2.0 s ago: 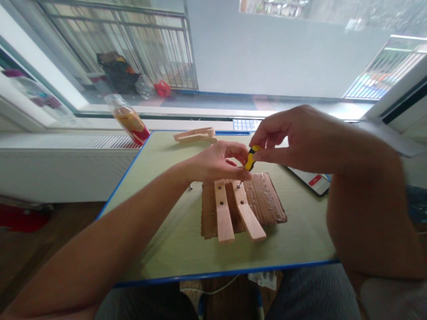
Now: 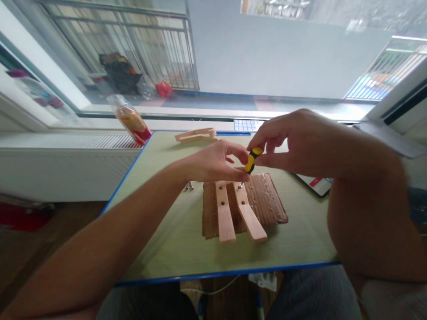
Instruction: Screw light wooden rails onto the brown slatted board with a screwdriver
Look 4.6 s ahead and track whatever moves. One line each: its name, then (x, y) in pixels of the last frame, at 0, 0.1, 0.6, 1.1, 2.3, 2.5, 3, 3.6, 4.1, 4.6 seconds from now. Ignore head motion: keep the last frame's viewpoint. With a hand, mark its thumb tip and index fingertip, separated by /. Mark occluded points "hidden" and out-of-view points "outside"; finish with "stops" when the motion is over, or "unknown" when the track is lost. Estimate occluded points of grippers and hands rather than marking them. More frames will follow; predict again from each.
left hand: (252, 180)/(253, 172) (252, 180)/(254, 172) (255, 182)/(254, 172) (254, 181)/(252, 173) (239, 176)/(249, 170) (238, 175)/(246, 172) (241, 176)/(251, 168) (254, 179)/(252, 171) (254, 180)/(254, 176) (249, 178)/(255, 178)
right hand: (261, 159)/(251, 159) (260, 159)/(255, 159) (254, 159)/(266, 160) (247, 157)/(278, 157) (261, 159)/(259, 158) (261, 159)/(258, 159) (256, 162)/(263, 160) (248, 157)/(278, 157) (250, 159)/(278, 158) (265, 159)/(262, 162)

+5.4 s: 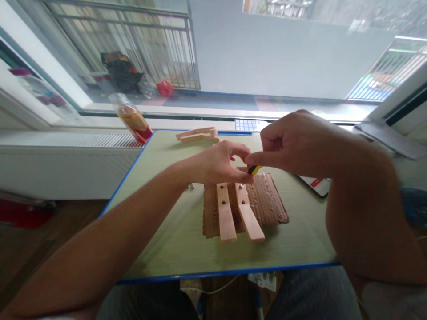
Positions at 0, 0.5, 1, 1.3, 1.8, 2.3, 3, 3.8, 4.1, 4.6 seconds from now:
right hand: (249, 161)/(282, 160) (247, 157)/(285, 159) (263, 163)/(255, 160) (264, 160)/(259, 162) (255, 161)/(275, 162) (250, 160)/(285, 162) (265, 162)/(265, 163) (250, 163)/(278, 164) (263, 165)/(250, 160) (257, 162)/(272, 163)

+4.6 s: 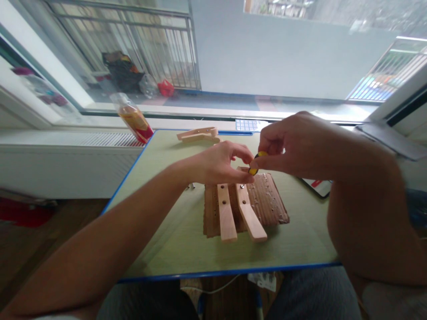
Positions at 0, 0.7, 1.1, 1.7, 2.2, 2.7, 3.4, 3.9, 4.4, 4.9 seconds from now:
right hand: (258, 162)/(273, 163) (257, 167)/(256, 157) (261, 163)/(266, 163) (250, 162)/(282, 164) (269, 165)/(260, 167) (256, 164)/(278, 165) (267, 164)/(259, 163) (257, 163)/(279, 168) (251, 161)/(277, 166) (263, 167)/(261, 169)

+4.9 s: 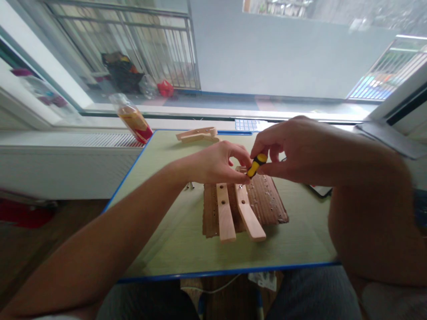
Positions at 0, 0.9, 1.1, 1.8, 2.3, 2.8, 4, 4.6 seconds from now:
right hand: (263, 167)/(261, 169) (249, 163)/(275, 166) (252, 169)/(262, 163) (257, 166)/(275, 168) (249, 163)/(276, 166) (269, 167)/(259, 168) (251, 166)/(284, 169) (269, 166)/(261, 169)

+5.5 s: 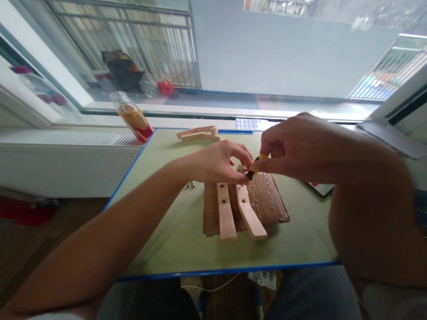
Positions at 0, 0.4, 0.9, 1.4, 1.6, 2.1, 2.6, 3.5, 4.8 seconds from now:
left hand: (250, 182)/(254, 178) (246, 182)/(257, 174) (239, 182)/(253, 172) (241, 180)/(256, 164) (241, 180)/(257, 163) (242, 180)/(256, 167) (240, 181)/(254, 164) (241, 182)/(252, 171) (240, 181)/(253, 172)
right hand: (259, 167)/(281, 168) (248, 164)/(278, 169) (249, 159)/(272, 165) (257, 167)/(265, 171) (256, 167)/(265, 170) (250, 168)/(267, 172) (261, 168)/(256, 166) (262, 168)/(263, 169) (242, 159)/(270, 164)

